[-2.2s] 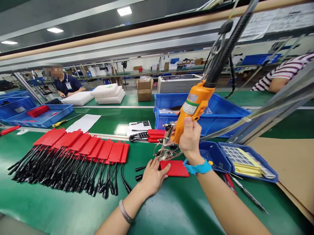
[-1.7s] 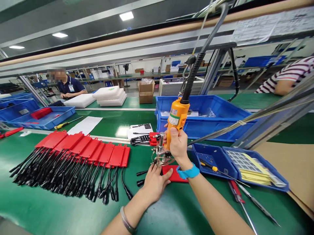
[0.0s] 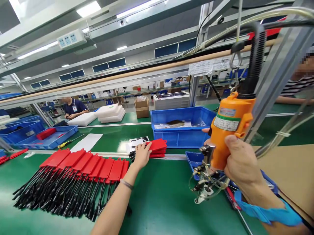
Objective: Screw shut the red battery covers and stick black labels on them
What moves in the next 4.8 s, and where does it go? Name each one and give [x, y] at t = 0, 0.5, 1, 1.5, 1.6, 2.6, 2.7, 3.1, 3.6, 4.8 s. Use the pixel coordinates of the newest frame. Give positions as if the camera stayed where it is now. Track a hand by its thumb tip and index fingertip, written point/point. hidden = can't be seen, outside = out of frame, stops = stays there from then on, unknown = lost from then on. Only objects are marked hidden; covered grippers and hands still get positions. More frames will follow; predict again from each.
orange electric screwdriver: [228, 131] [216, 134] [206, 137] [194, 133] [193, 134] [194, 118] [186, 122] [177, 132] [183, 125] [177, 130]
red battery case with black cables: [125, 168] [122, 169] [118, 170] [162, 185] [163, 184] [166, 186] [166, 185] [165, 185] [167, 185] [170, 188]
left hand: [149, 151]/[152, 144] [125, 174]/[121, 163] [120, 175]/[115, 167] [162, 197]/[164, 185] [162, 197]/[164, 185] [157, 194]/[165, 186] [157, 194]/[165, 187] [157, 194]/[165, 186] [162, 195]/[166, 184] [165, 196]/[168, 185]

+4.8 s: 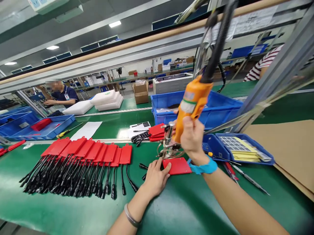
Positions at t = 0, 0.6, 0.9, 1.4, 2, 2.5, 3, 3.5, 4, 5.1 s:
orange electric screwdriver: [190, 108] [198, 122] [193, 130] [264, 99] [247, 112] [220, 111] [206, 110] [199, 114] [198, 118] [185, 113]
red battery case with black cables: [176, 166] [167, 167] [167, 168] [165, 137] [157, 126] stops
red battery case with black cables: [126, 155] [126, 155] [126, 155] [126, 155] [126, 155] [127, 152] [167, 162] [168, 162] [168, 162] [172, 166]
left hand: [169, 173]/[172, 163] [173, 176]/[167, 168] [172, 176]/[167, 165] [158, 146]/[158, 138] [136, 136]/[137, 128] [129, 159]/[126, 151] [167, 172]/[169, 160] [167, 172]/[169, 162] [167, 172]/[168, 165] [167, 174]/[170, 164]
right hand: [185, 113]/[175, 113] [195, 130]/[180, 126] [186, 139]/[177, 141] [258, 111]/[222, 111] [241, 116]/[226, 116] [216, 116]/[200, 115] [204, 115]/[189, 113] [195, 121]/[183, 120] [194, 126]/[182, 127] [182, 118]/[175, 120]

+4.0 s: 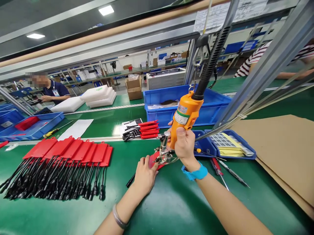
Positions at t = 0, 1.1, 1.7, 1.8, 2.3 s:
orange electric screwdriver: [184, 117] [172, 111] [176, 96] [169, 103] [154, 116]
red battery case with black cables: [157, 161] [160, 164] [163, 164] [163, 164] [159, 164]
right hand: [179, 126]/[170, 126] [169, 117]/[163, 119] [173, 104]/[163, 103] [164, 111]/[157, 111] [150, 122]/[148, 123]

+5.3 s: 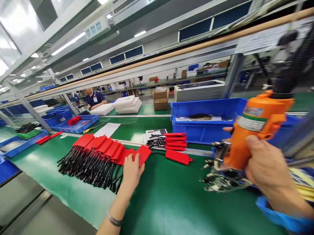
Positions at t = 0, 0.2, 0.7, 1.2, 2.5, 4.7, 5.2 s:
orange electric screwdriver: [251, 129] [246, 128] [230, 133] [233, 141] [236, 107] [227, 148] outside
red battery case with black cables: [142, 155] [182, 177] [190, 181] [188, 180] [195, 181] hidden [180, 154]
left hand: [142, 163]/[139, 155] [175, 186]/[177, 173] [183, 193]/[186, 181] [184, 194]/[185, 183] [184, 190]/[187, 179] unknown
right hand: [242, 133]/[228, 129] [240, 132]/[222, 129] [226, 138]/[211, 134] [228, 147]/[211, 144] [226, 118]/[210, 116] [222, 157]/[206, 153] outside/[264, 130]

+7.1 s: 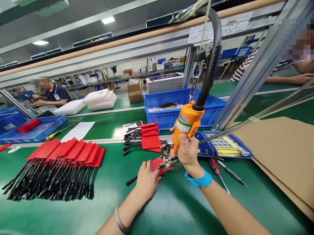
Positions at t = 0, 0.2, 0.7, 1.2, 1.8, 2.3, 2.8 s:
orange electric screwdriver: [186, 126] [197, 109] [177, 113] [181, 115] [164, 115] [168, 117] [195, 97]
right hand: [181, 132]/[173, 131] [192, 116]/[177, 114] [174, 116]/[166, 118] [177, 116]/[168, 117] [160, 119]/[155, 119] [163, 120]/[157, 121] [191, 108]/[173, 108]

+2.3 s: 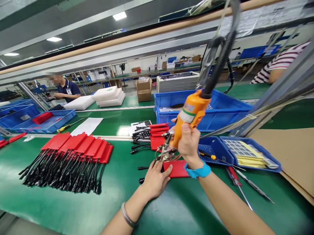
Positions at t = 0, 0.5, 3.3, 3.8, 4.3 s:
orange electric screwdriver: [189, 117] [234, 96] hidden hidden [222, 108]
red battery case with black cables: [176, 168] [169, 163] [161, 138] stops
red battery case with black cables: hidden hidden [83, 145] [76, 141] [156, 161]
left hand: [169, 177]/[173, 165] [174, 181]/[170, 170] [120, 141]/[117, 131] [79, 146]/[74, 143] [151, 173]/[154, 160]
right hand: [185, 120]/[174, 120] [229, 108]/[199, 108] unknown

